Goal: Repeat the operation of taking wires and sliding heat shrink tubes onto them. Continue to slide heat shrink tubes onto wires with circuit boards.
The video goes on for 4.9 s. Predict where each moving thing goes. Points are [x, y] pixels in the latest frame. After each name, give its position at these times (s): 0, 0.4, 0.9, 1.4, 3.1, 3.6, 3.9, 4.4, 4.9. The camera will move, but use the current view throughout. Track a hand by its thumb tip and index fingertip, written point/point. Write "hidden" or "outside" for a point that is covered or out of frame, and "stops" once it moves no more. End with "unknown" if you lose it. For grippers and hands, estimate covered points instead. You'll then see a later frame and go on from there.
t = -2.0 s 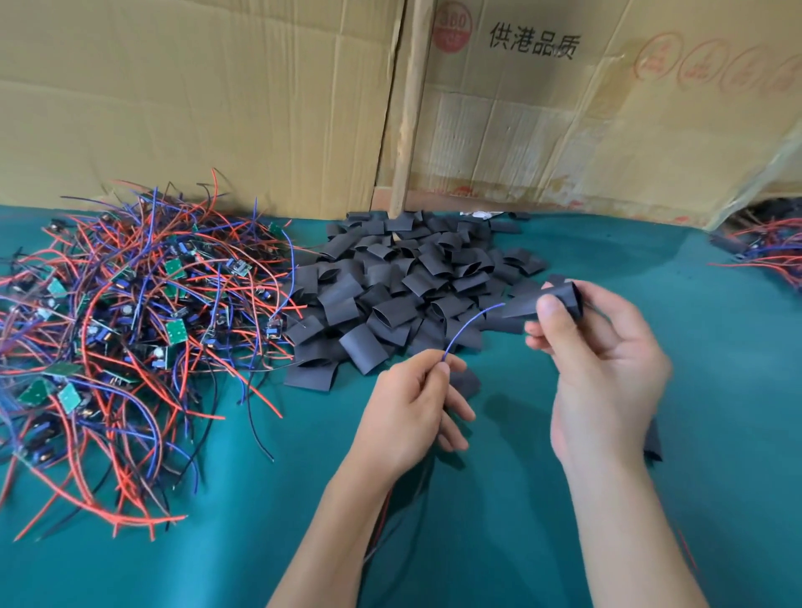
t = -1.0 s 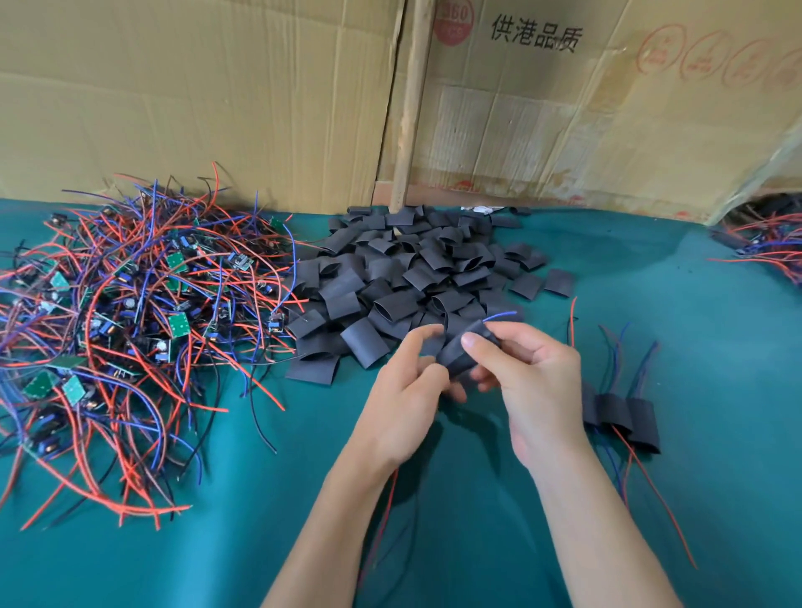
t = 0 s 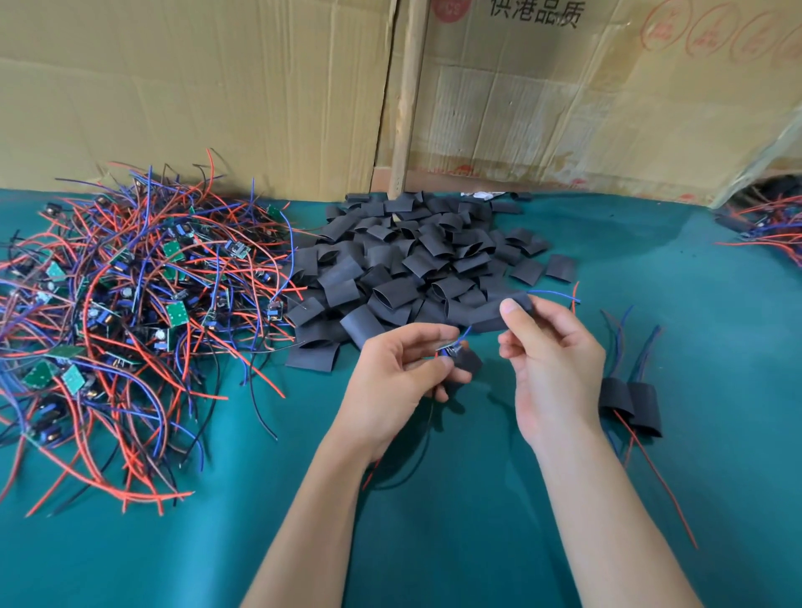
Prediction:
small circuit board with wires: [449, 351] [457, 339] [453, 347] [461, 349] hidden [640, 416] stops
black heat shrink tube: [500, 313] [499, 311] [479, 332] [473, 337] hidden [640, 413] stops
small circuit board with wires: hidden hidden hidden hidden [305, 211] [419, 316] [397, 338] [400, 329] [409, 336]
black heat shrink tube: hidden hidden hidden hidden hidden hidden [456, 319] [460, 316] [433, 322]
left hand: [447, 362]/[456, 337] [448, 354]/[465, 345] [443, 354]/[453, 356] [446, 351]/[434, 360] [410, 335]/[425, 335] [416, 322]/[438, 317] [417, 328]/[422, 334] [406, 325]/[415, 330] [416, 329]/[422, 335]
right hand: [504, 306]/[517, 298] [504, 303]/[514, 298] [486, 314]/[496, 318] [468, 320]/[475, 322] [331, 155]/[307, 142] [435, 299]/[432, 266] [444, 342]/[462, 306] [477, 322]/[473, 317] [428, 341]/[444, 334]

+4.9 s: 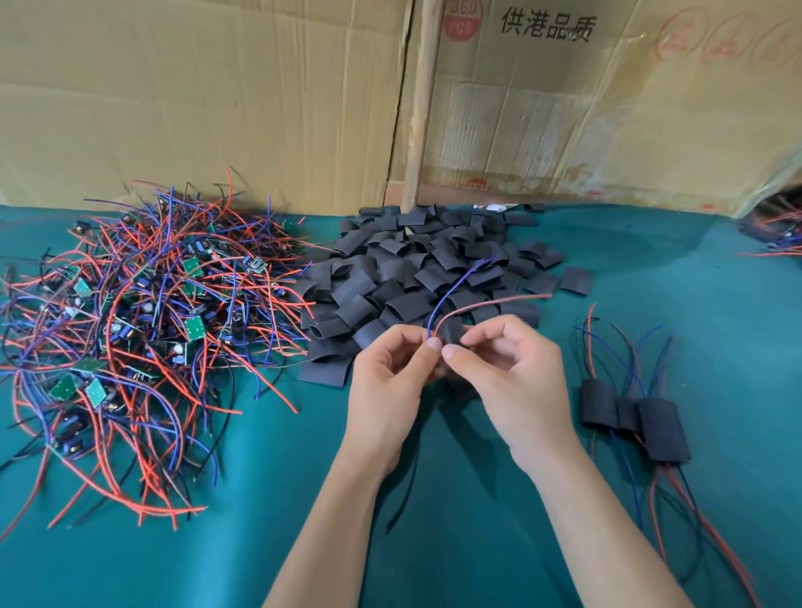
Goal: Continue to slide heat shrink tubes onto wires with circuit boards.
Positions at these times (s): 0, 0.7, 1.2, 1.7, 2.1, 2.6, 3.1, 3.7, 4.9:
small circuit board with wires: [430, 347] [442, 357] [450, 360] [452, 357] [457, 360] [453, 361] [455, 364] [469, 359] [627, 403]
black heat shrink tube: [454, 333] [549, 312] [569, 311] [575, 311] [570, 313] [522, 328] [482, 346] [491, 335] [627, 401]
left hand: [436, 341]/[442, 347] [446, 352]/[459, 350] [456, 358]/[469, 356] [458, 355]/[472, 352] [461, 360]/[479, 353] [454, 360]/[480, 346] [458, 380]/[455, 325] [457, 362]/[459, 347] [467, 367]/[467, 372]
right hand: [449, 353]/[466, 346] [551, 310]/[563, 311] [567, 309]/[562, 306] [579, 302]/[573, 301] [576, 303]/[579, 302] [518, 327]/[544, 312] [471, 350]/[479, 323] [481, 336]/[491, 322] [631, 376]/[649, 355]

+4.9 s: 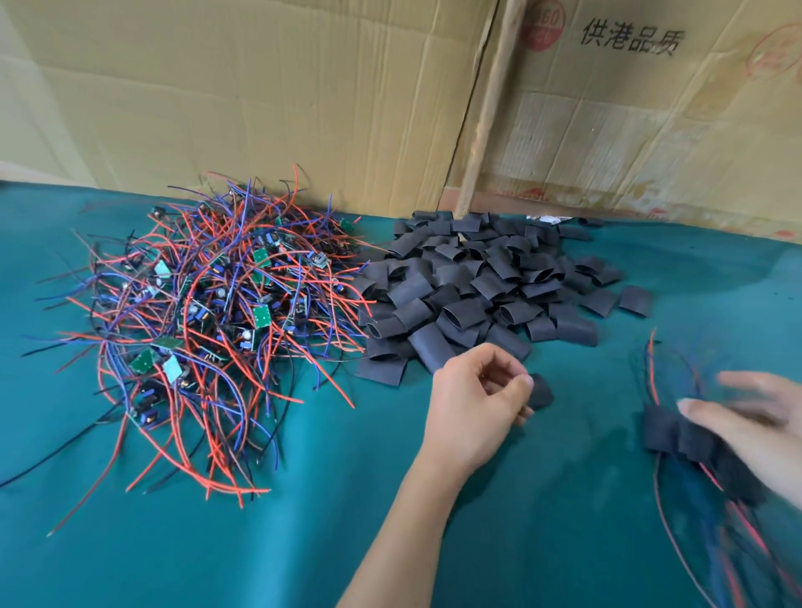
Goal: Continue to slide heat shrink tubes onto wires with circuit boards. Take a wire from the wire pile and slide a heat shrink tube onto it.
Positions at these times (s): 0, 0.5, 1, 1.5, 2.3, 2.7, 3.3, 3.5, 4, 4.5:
small circuit board with wires: hidden hidden [337, 243] [449, 362] [481, 369] [473, 372] [470, 365] stops
black heat shrink tube: [538, 392] [538, 392] [538, 392] [538, 392] [520, 372] [507, 365] [636, 351] [599, 357] [579, 357] [592, 351]
left hand: [518, 381]/[520, 386] [498, 370]/[507, 370] [482, 365]/[498, 368] [451, 332]/[482, 333] [487, 360]/[522, 349] [489, 360]/[511, 338] [487, 349]/[501, 331] [482, 344]/[496, 326] [473, 341]/[482, 323] [477, 345]/[490, 330]
right hand: [697, 408]/[719, 388] [319, 313]/[341, 320] [371, 240]/[388, 260] [500, 420]/[507, 445] [527, 382]/[540, 377] [498, 389]/[524, 380] [636, 347]/[646, 355] [597, 352]/[606, 355] [586, 354]/[580, 346] [601, 350]/[603, 352]

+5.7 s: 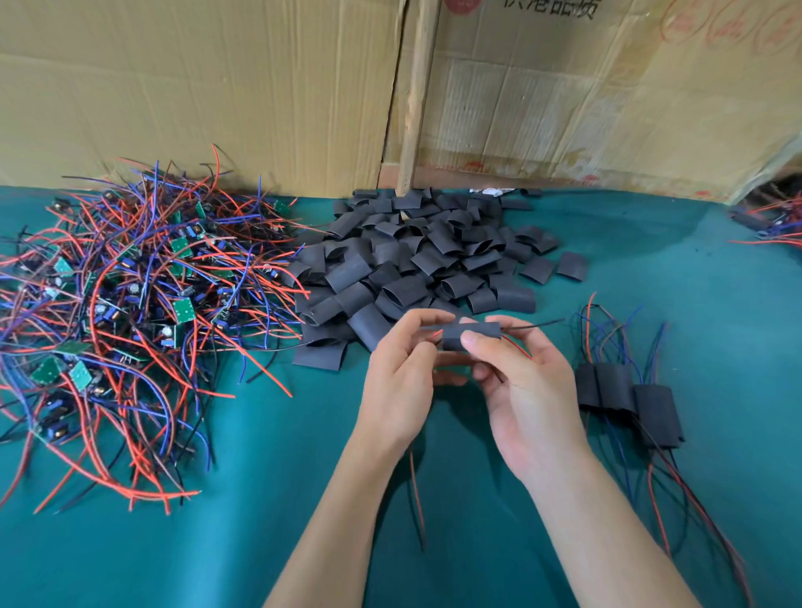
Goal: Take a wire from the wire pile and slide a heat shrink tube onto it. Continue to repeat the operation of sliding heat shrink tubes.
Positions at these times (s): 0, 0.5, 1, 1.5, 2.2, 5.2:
small circuit board with wires: [422, 350] [429, 356] [441, 357] [471, 342] [469, 336] hidden
black heat shrink tube: [471, 336] [486, 331] [519, 323] [566, 314] [499, 325] hidden
left hand: [427, 351]/[455, 324] [441, 371]/[455, 322] [464, 356]/[470, 353] [462, 356]/[470, 341] [454, 338]/[461, 331] [421, 316]/[431, 317]
right hand: [460, 344]/[490, 321] [484, 338]/[485, 316] [511, 322]/[537, 320] [561, 315]/[585, 324] [499, 332]/[512, 315] [361, 164]/[345, 152]

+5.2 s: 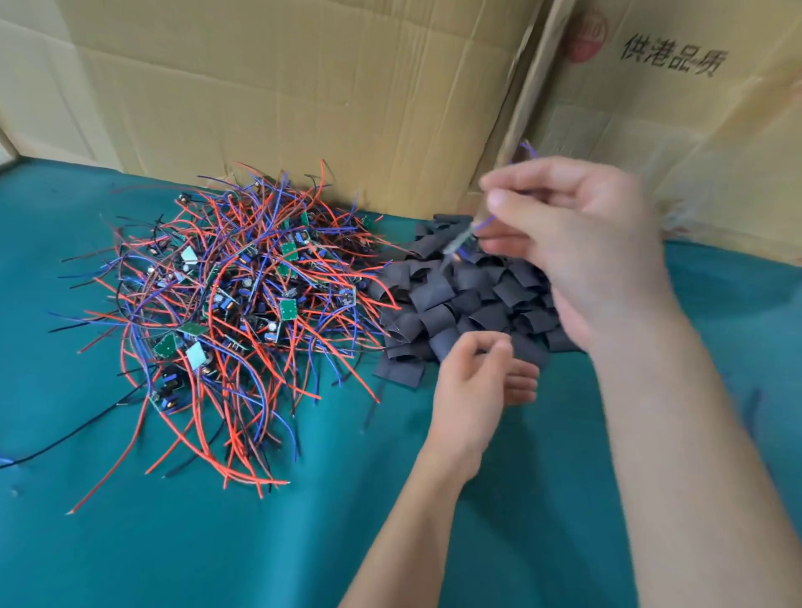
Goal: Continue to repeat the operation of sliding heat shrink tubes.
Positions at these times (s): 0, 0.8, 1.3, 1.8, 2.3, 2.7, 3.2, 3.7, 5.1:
small circuit board with wires: [461, 244] [490, 366] [486, 359] [500, 361] [511, 368] [524, 373] [531, 382] [531, 381] [532, 367]
black heat shrink tube: hidden [529, 350] [533, 356] [533, 356] [567, 354] [657, 347] [671, 347] [648, 342] [565, 370]
left hand: [506, 348]/[517, 350] [492, 353]/[517, 360] [488, 349]/[513, 356] [505, 349]/[533, 357] [514, 360]/[531, 345] [523, 371]/[551, 365] [534, 380]/[562, 378] [535, 379]/[562, 379] [532, 377]/[525, 350]
right hand: [493, 201]/[486, 189] [509, 396]/[525, 357] [533, 378]/[547, 353] [523, 387]/[535, 343] [546, 368]/[563, 335] [659, 348]/[656, 346] [667, 343]/[663, 343] [646, 342]/[649, 346] [553, 365]/[561, 360]

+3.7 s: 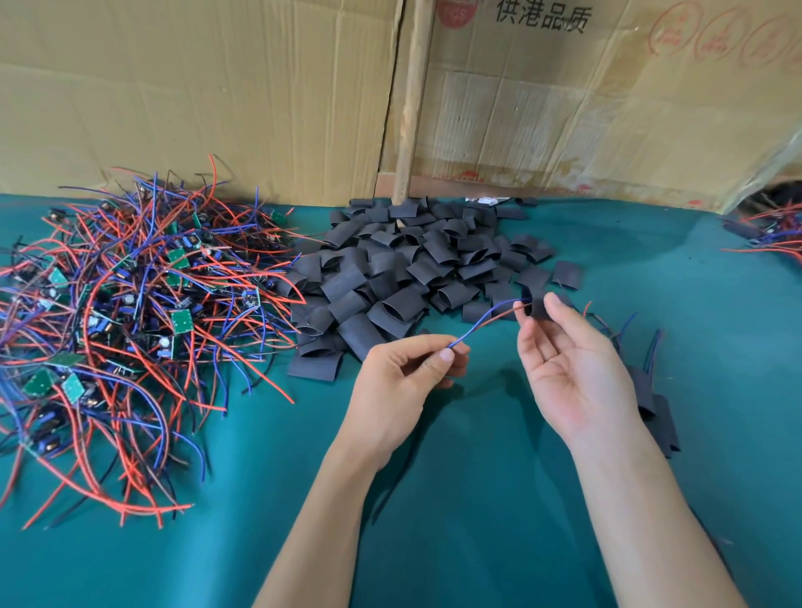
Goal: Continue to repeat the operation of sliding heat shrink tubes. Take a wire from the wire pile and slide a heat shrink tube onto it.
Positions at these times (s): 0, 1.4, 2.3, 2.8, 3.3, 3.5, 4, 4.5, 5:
small circuit board with wires: [442, 356] [438, 342] [568, 392] [568, 392] [568, 392] [568, 392] [568, 392] [568, 392] hidden
black heat shrink tube: [539, 301] [466, 340] [568, 389] [568, 389] [568, 389] [568, 389] [568, 389] [568, 389] hidden
small circuit board with wires: hidden hidden hidden hidden [304, 254] [399, 245] [407, 338] [401, 341] [438, 358]
black heat shrink tube: hidden hidden hidden hidden hidden hidden hidden [458, 345] [559, 287]
left hand: [445, 353]/[466, 350] [440, 352]/[427, 327] [436, 357]/[449, 351] [425, 355]/[444, 345] [417, 352]/[433, 343] [408, 324]/[427, 319] [392, 340]/[414, 329] [399, 327]/[418, 343] [444, 353]/[458, 351]
right hand: [541, 301]/[546, 305] [458, 336]/[465, 331] [550, 340]/[585, 333] [224, 301]/[262, 302] [282, 247]/[302, 253] [395, 247]/[396, 254] [439, 348]/[434, 328] [449, 352]/[453, 326] [568, 288]/[573, 287]

